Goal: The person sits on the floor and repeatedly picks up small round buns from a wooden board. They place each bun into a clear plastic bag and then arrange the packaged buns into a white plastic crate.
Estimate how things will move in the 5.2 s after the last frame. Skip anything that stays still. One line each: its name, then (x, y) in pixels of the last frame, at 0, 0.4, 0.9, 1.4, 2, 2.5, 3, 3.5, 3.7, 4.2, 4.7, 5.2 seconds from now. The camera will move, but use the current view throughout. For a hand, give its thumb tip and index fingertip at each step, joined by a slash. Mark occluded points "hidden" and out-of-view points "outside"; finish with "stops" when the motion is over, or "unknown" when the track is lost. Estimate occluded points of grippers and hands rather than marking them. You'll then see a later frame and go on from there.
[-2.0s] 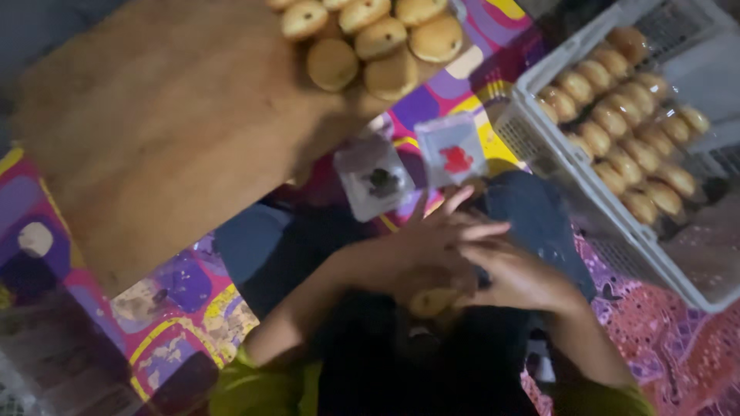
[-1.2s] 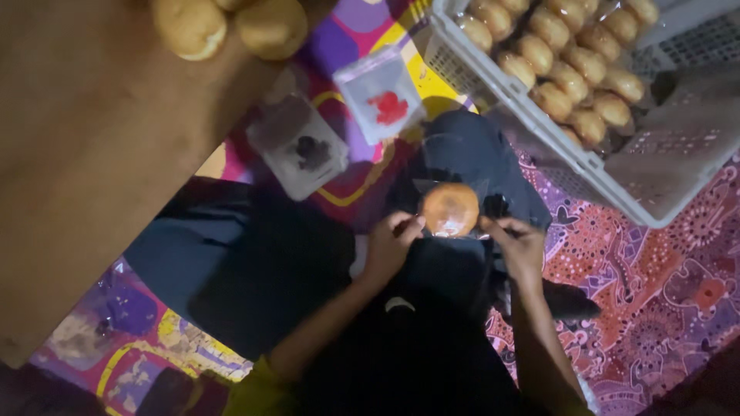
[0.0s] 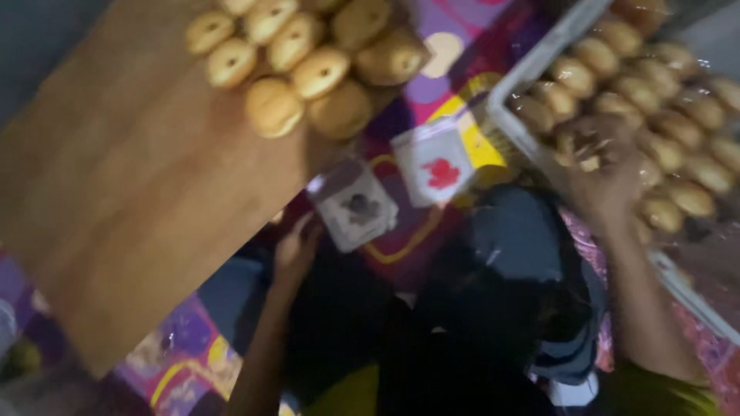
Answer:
bun in clear plastic bag: (590, 150) hidden hidden hidden hidden hidden hidden hidden hidden (685, 274) stops
round golden bun: (274, 106) (274, 106) (274, 106) (275, 106) (333, 242) (356, 238) (412, 342) (407, 397) (437, 363) (538, 276) (529, 359) (691, 257)
clear printed plastic bag: (355, 208) (357, 222) (332, 228) (243, 184) (281, 214) (356, 241) (412, 339) (408, 396) (437, 360) (536, 279) (525, 357) (688, 258)
left hand: (319, 230)/(309, 216) (338, 217)/(325, 200) (296, 246)/(311, 224) (198, 212)/(218, 187) (282, 257)/(295, 226) (342, 247)/(360, 228) (391, 317)/(396, 305) outside (396, 329)/(435, 305) (507, 299)/(504, 293) (485, 362)/(496, 341) (421, 282)/(429, 257)
right hand: (566, 149)/(572, 141) (332, 205)/(333, 196) (333, 286)/(302, 242) (277, 137)/(263, 62) (330, 280)/(393, 216) (392, 289)/(391, 264) (410, 329)/(395, 313) (444, 379)/(448, 333) (449, 385)/(443, 330) (581, 322)/(580, 312) (548, 378)/(546, 333) (714, 279)/(706, 253)

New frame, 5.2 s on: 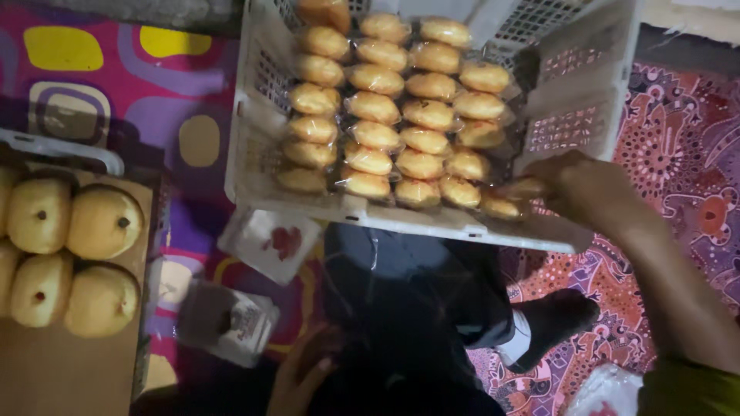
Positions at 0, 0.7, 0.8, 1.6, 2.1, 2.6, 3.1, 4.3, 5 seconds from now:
clear printed plastic bag: (229, 322) (229, 322) (229, 322) (264, 319) (177, 397) outside outside outside outside
left hand: (328, 361)/(325, 326) (286, 367)/(279, 350) (240, 379)/(231, 361) (245, 323)/(208, 310) outside/(166, 407) outside outside outside/(223, 400) outside
right hand: (545, 199)/(526, 179) (490, 157)/(482, 137) (459, 171)/(448, 145) (233, 319)/(233, 307) outside outside outside outside (383, 415)/(343, 361)

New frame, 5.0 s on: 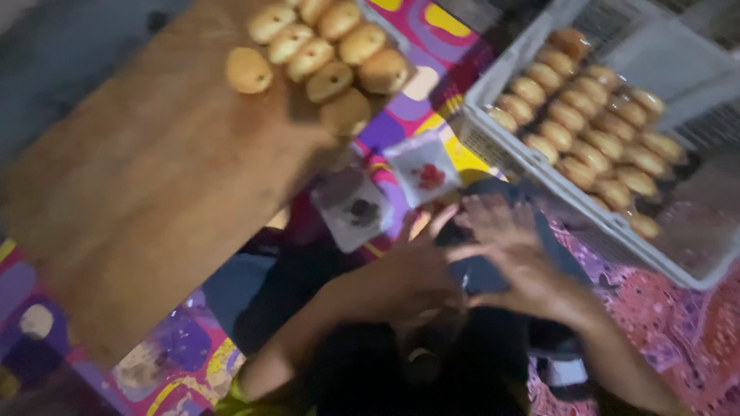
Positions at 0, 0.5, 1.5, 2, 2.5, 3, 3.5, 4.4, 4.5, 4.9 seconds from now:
round golden bun: (434, 310) (502, 257) (673, 204) hidden hidden hidden hidden (653, 210) stops
round golden bun: (249, 70) (249, 70) (249, 70) (249, 70) (249, 70) (249, 70) (241, 68) (362, 212) (384, 225) (397, 291)
clear printed plastic bag: (434, 307) (508, 254) (673, 200) hidden hidden hidden hidden (653, 210) stops
clear printed plastic bag: (353, 208) (353, 208) (353, 208) (353, 208) (358, 229) (305, 213) (235, 186) (354, 212) (375, 219) (393, 284)
left hand: (433, 285)/(454, 274) (484, 252)/(487, 245) (448, 270)/(453, 241) (354, 236)/(350, 224) (350, 241)/(335, 205) (282, 235)/(294, 216) (206, 202)/(224, 190) (336, 199)/(356, 185) (357, 222)/(363, 204) (380, 267)/(381, 258)
right hand: (488, 287)/(483, 234) (547, 264)/(539, 257) (678, 218)/(675, 215) (560, 196)/(558, 185) (346, 220)/(344, 214) (327, 254)/(314, 230) (251, 97)/(245, 32) (375, 200)/(373, 188) (388, 194)/(388, 191) (417, 246)/(412, 230)

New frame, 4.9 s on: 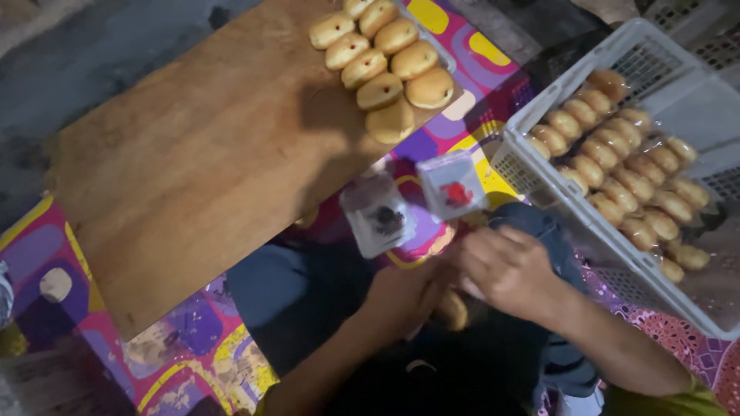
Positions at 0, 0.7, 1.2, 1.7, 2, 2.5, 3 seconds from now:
round golden bun: (452, 309) (497, 323) (503, 326) (607, 367) (705, 257) (702, 237) hidden
clear printed plastic bag: (451, 300) (519, 321) (526, 326) (637, 351) (722, 249) (711, 227) hidden
clear bag with red logo: (452, 186) (452, 186) (452, 186) (452, 186) (452, 186) (452, 186) (444, 203)
left hand: (437, 282)/(435, 275) (486, 274)/(503, 273) (483, 320)/(481, 318) (498, 348)/(509, 331) (478, 308)/(486, 290) (421, 273)/(421, 265) (450, 211)/(436, 173)
right hand: (476, 268)/(474, 252) (508, 309)/(494, 291) (538, 352)/(531, 353) (630, 373)/(634, 338) (728, 262)/(726, 249) (693, 236)/(717, 213) (446, 191)/(448, 180)

